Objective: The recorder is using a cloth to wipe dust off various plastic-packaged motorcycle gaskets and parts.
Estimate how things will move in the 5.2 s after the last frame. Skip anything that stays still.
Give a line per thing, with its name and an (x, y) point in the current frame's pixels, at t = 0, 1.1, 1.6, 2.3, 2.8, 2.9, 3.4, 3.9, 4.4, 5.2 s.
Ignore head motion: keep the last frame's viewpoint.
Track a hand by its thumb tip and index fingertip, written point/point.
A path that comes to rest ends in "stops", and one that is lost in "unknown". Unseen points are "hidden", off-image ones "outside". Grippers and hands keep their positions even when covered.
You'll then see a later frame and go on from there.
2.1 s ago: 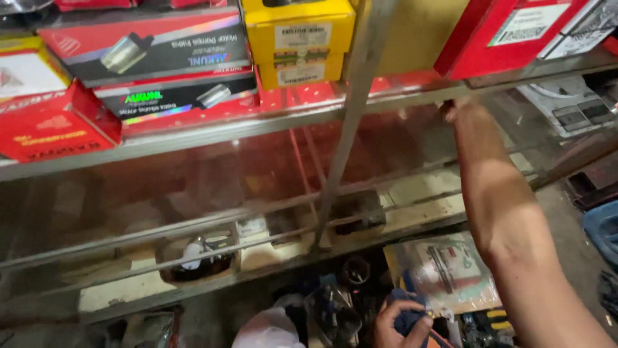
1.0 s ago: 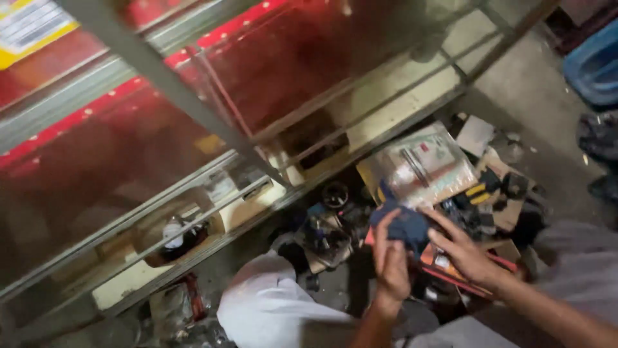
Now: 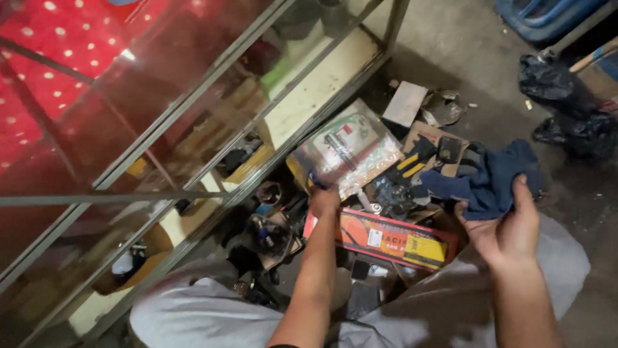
dark blue cloth: (488, 181) (396, 200) (371, 205) (365, 200) (358, 206) (362, 199) (342, 241) (363, 203) (356, 214) (365, 203)
bunch of clear plastic gasket packets: (346, 152) (328, 190) (343, 206) (310, 216) (332, 228) (328, 236) (313, 276) (329, 270) (328, 281) (336, 271)
left hand: (334, 186)/(319, 191) (330, 209)/(336, 193) (316, 210)/(345, 204) (309, 228)/(325, 213) (301, 234)/(320, 222) (303, 233)/(324, 219) (307, 223)/(340, 209) (325, 211)/(352, 206) (326, 215)/(356, 217) (331, 236)/(350, 203)
right hand: (525, 178)/(491, 167) (396, 207)/(406, 181) (371, 211)/(380, 185) (366, 223)/(360, 196) (361, 220)/(353, 207) (365, 212)/(357, 197) (356, 250)/(340, 238) (365, 217)/(360, 195) (357, 220)/(357, 199) (360, 215)/(360, 195)

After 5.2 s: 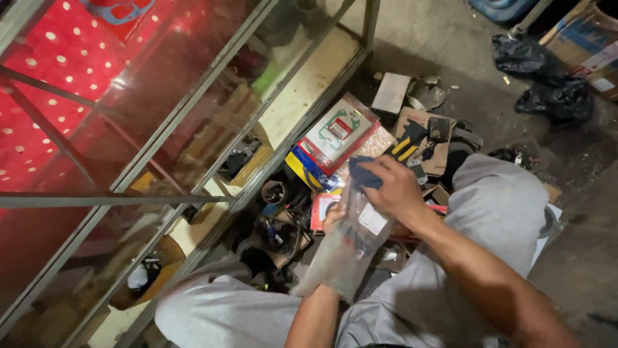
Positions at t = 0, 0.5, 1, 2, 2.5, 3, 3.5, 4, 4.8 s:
dark blue cloth: (365, 173) (356, 189) (376, 163) (345, 223) (346, 204) (335, 230) (338, 216) (357, 193) (352, 181)
bunch of clear plastic gasket packets: (349, 240) (333, 240) (340, 217) (338, 219) (345, 221) (334, 177) (326, 170) (327, 199) (319, 196)
left hand: (339, 211)/(352, 178) (324, 200)/(350, 171) (310, 194)/(341, 176) (292, 203)/(324, 173) (311, 186)/(340, 186) (317, 185)/(336, 180) (310, 187)/(332, 179) (289, 201)/(327, 184) (311, 205)/(325, 191)
right hand: (363, 185)/(359, 167) (361, 196)/(357, 179) (379, 177)/(372, 158) (349, 229)/(336, 214) (352, 214)/(339, 197) (341, 237)/(328, 225) (338, 235)/(322, 214) (354, 203)/(346, 178) (348, 200)/(342, 175)

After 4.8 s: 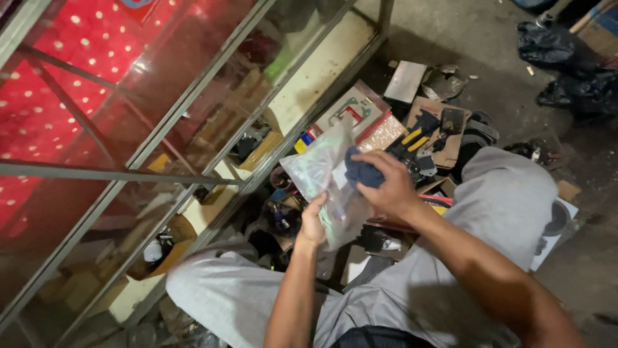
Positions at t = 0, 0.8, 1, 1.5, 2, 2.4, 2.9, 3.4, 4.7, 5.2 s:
dark blue cloth: (363, 170) (373, 165) (356, 197) (382, 173) (381, 168) (382, 173) (352, 191) (375, 179) (370, 180) (340, 247)
bunch of clear plastic gasket packets: (329, 186) (350, 208) (356, 215) (335, 204) (335, 216) (326, 214) (316, 194) (305, 195) (287, 187) (276, 185)
left hand: (320, 193)/(335, 181) (333, 217)/(352, 205) (342, 220)/(354, 207) (325, 221)/(334, 223) (313, 225)/(334, 206) (307, 224)/(329, 207) (305, 207)/(323, 183) (277, 207)/(295, 176) (265, 206)/(276, 174) (262, 204)/(275, 172)
right hand: (357, 189)/(353, 164) (366, 179)/(366, 156) (360, 198)/(357, 174) (383, 172)/(380, 152) (380, 163)/(376, 152) (386, 171)/(385, 153) (353, 202)/(350, 183) (376, 182)/(368, 162) (370, 174)/(374, 162) (340, 250)/(327, 234)

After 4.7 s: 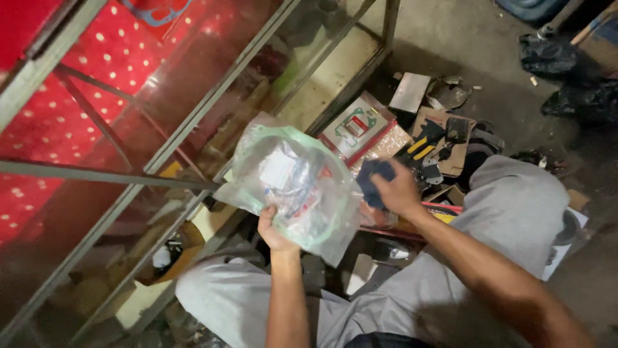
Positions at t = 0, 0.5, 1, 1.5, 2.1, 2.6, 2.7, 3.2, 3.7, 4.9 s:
dark blue cloth: (374, 181) (346, 249) (382, 221) (352, 238) (361, 198) (355, 212) (351, 225) (371, 184) (360, 185) (381, 170)
bunch of clear plastic gasket packets: (293, 189) (281, 187) (332, 191) (338, 197) (339, 208) (351, 195) (356, 194) (353, 202) (353, 217) (350, 229)
left hand: (271, 207)/(282, 177) (268, 206)/(281, 175) (321, 204)/(319, 180) (319, 197)/(341, 183) (300, 195)/(344, 185) (330, 194)/(343, 187) (327, 193)/(343, 187) (335, 202)/(346, 191) (346, 208)/(335, 174) (338, 227)/(353, 201)
right hand: (374, 175)/(377, 163) (346, 251)/(333, 235) (385, 226)/(353, 206) (362, 244)/(339, 232) (364, 200)/(358, 181) (355, 214)/(346, 202) (351, 222)/(343, 210) (374, 180)/(374, 167) (361, 182)/(361, 168) (379, 171)/(380, 158)

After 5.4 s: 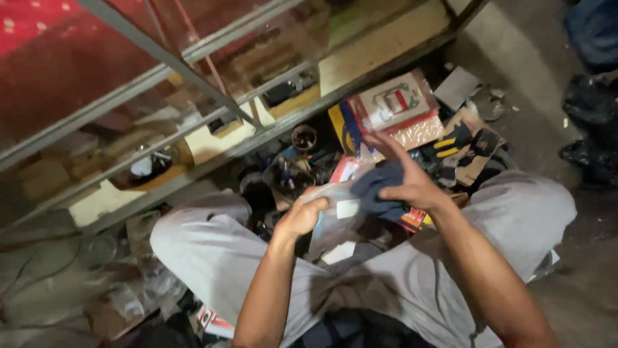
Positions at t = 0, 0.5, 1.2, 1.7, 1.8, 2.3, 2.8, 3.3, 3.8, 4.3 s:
dark blue cloth: (380, 190) (391, 149) (379, 144) (335, 188) (346, 169) (358, 188) (370, 190) (346, 207) (395, 174) (390, 192)
bunch of clear plastic gasket packets: (339, 215) (319, 206) (310, 187) (325, 167) (319, 170) (317, 167) (349, 187) (339, 191) (319, 159) (333, 186)
left hand: (325, 207)/(348, 186) (299, 204)/(319, 188) (277, 182)/(294, 164) (294, 165)/(315, 150) (289, 166)/(314, 145) (278, 189)/(316, 148) (343, 186)/(348, 176) (304, 172)/(333, 166) (272, 159)/(301, 146) (298, 168)/(326, 157)
right hand: (382, 190)/(378, 136) (378, 142)/(378, 133) (373, 152)/(376, 132) (334, 206)/(321, 183) (348, 184)/(340, 158) (354, 179)/(359, 162) (373, 179)/(393, 159) (340, 221)/(331, 207) (409, 165)/(405, 151) (399, 164)/(386, 136)

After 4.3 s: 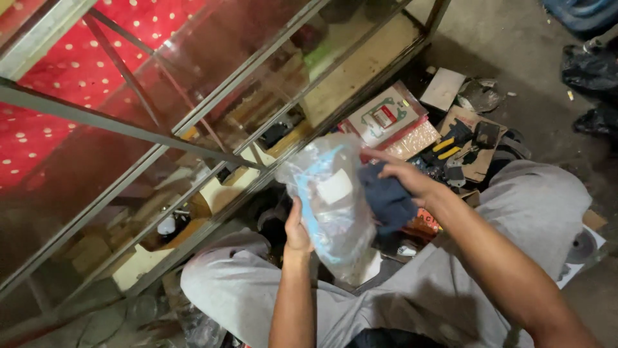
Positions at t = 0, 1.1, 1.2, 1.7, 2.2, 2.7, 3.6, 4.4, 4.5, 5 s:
dark blue cloth: (386, 198) (384, 194) (384, 192) (386, 181) (366, 205) (362, 191) (440, 172) (410, 243) (417, 230) (433, 209)
bunch of clear plastic gasket packets: (331, 205) (349, 204) (347, 200) (346, 194) (345, 200) (336, 204) (350, 193) (379, 185) (385, 183) (401, 172)
left hand: (294, 196)/(319, 180) (330, 196)/(333, 180) (328, 198)/(332, 183) (323, 202)/(330, 167) (343, 202)/(346, 200) (342, 188)/(342, 183) (316, 178)/(328, 163) (401, 225)/(407, 215) (410, 250)/(418, 228) (364, 177)/(362, 164)
right hand: (386, 170)/(369, 147) (376, 204)/(372, 194) (376, 202)/(370, 190) (375, 192)/(369, 175) (362, 176)/(359, 170) (366, 175)/(368, 160) (452, 170)/(463, 158) (420, 167)/(402, 176) (409, 171)/(404, 169) (434, 178)/(430, 174)

